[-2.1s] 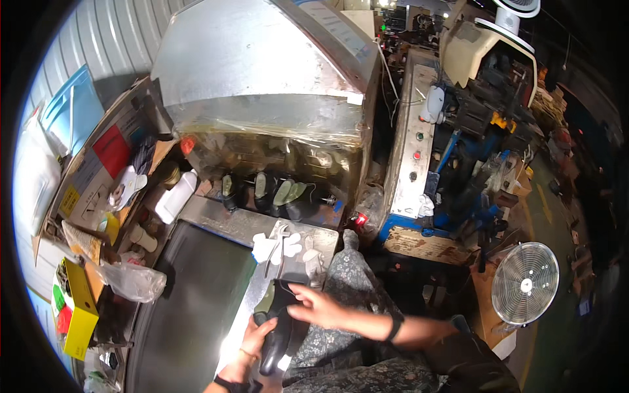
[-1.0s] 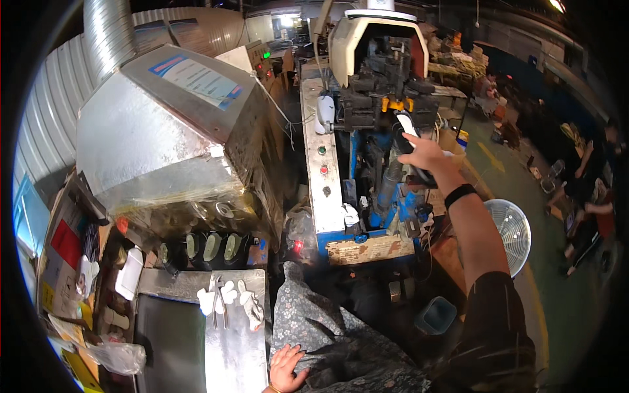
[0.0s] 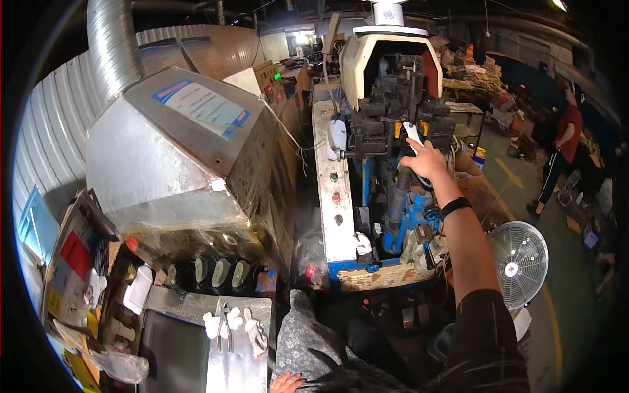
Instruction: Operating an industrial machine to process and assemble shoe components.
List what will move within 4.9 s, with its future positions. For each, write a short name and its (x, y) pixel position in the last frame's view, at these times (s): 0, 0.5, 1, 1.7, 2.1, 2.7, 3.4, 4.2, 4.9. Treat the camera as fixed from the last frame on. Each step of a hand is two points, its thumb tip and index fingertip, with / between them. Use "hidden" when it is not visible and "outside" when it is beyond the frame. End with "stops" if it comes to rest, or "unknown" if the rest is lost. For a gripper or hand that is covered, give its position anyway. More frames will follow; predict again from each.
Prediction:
black leather shoe on a green last: (414, 146) (428, 188) stops
black leather shoe on a green last: hidden hidden hidden hidden hidden hidden outside outside (288, 390)
left hand: outside/(302, 384) outside outside outside outside unknown
right hand: (405, 162)/(410, 139) (336, 264)/(332, 256) unknown

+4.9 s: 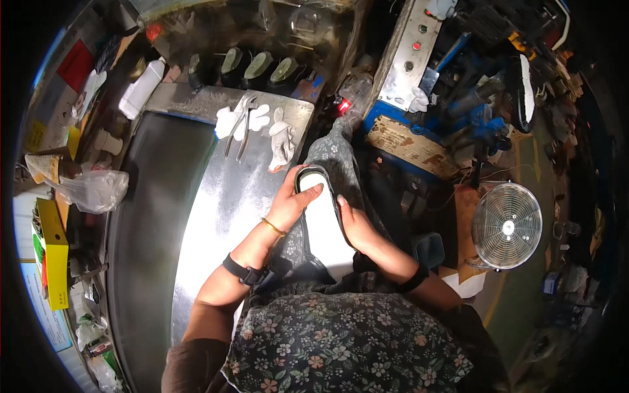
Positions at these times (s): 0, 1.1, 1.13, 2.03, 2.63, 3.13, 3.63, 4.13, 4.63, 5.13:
black leather shoe on a green last: (524, 93) (524, 93) (524, 93) (524, 93) (524, 93) (524, 93) (529, 74) (358, 182) (193, 87) (222, 54)
black leather shoe on a green last: (324, 221) (322, 208) (324, 208) (318, 202) (318, 210) (315, 198) (249, 194) stops
left hand: (323, 185)/(317, 165) (317, 206)/(292, 188) (317, 222)/(289, 194) (303, 195)/(293, 207) (318, 173)/(304, 169) (312, 230)/(299, 204) (260, 249)/(253, 232) (272, 149)/(329, 170) (165, 106)/(181, 107) (223, 72)/(218, 59)
right hand: (340, 197)/(333, 207) (326, 200)/(341, 181) (327, 201)/(342, 182) (317, 205)/(344, 176) (321, 206)/(340, 185) (325, 199)/(342, 174) (513, 94)/(533, 83) (400, 205)/(393, 190) (315, 203)/(309, 193) (311, 206)/(304, 200)

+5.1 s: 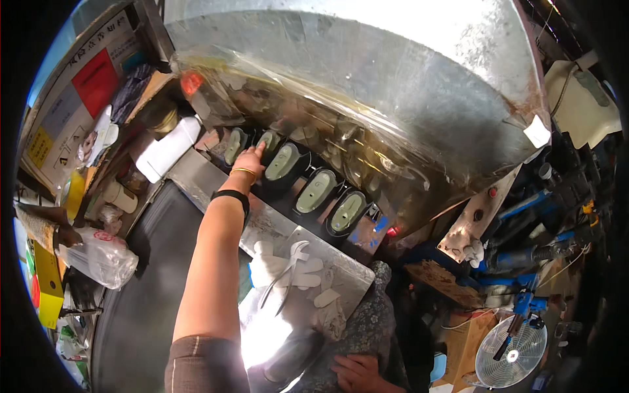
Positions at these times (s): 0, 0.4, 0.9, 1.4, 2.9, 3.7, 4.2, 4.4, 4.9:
black leather shoe on a green last: (290, 361) (290, 361) outside outside (594, 271) (585, 262) (613, 195) (608, 208) (588, 244)
left hand: (264, 167)/(260, 146) (222, 184)/(233, 171) outside outside (344, 389)/(349, 383) (352, 389)/(355, 384) (311, 384)/(312, 377) (189, 379)/(179, 372) (355, 384)/(366, 375)
right hand: (339, 374)/(333, 368) (333, 360)/(329, 351) outside outside (569, 286)/(589, 263) (558, 274)/(575, 253) (586, 241)/(593, 229) unknown

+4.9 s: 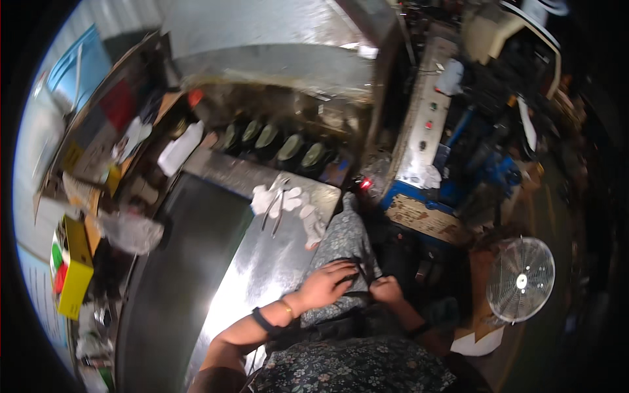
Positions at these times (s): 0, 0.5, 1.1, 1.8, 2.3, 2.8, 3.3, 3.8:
black leather shoe on a green last: (526, 126) (526, 126) (532, 121) (524, 118) (524, 138) (387, 231) (352, 299) (326, 160)
left hand: (348, 285)/(354, 272) (363, 291)/(369, 283) (364, 283)/(366, 276) (363, 281)/(364, 275) (364, 282)/(364, 277) (351, 238)/(364, 220) (315, 296)/(312, 270) (302, 237)/(293, 217)
right hand: (371, 288)/(371, 287) (370, 296)/(372, 288) (512, 131)/(518, 119) (520, 132)/(531, 115) (513, 162)/(530, 142) (384, 298)/(425, 244) (399, 293)/(383, 289) (326, 179)/(343, 160)

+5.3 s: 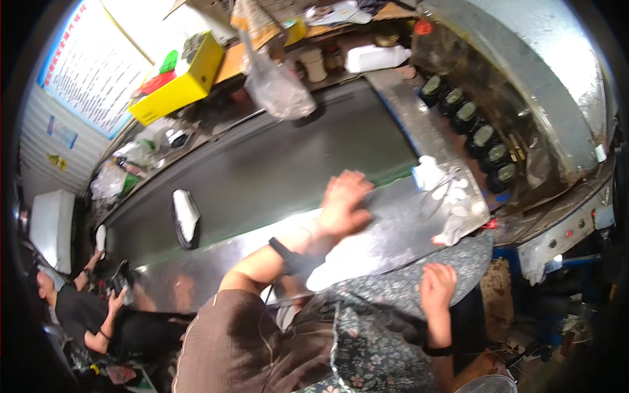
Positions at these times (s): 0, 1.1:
black leather shoe with white insole: (185, 218) (491, 327)
left hand: (361, 216)/(364, 186) (424, 310)/(427, 273)
right hand: (426, 276)/(427, 271) (513, 260)/(517, 252)

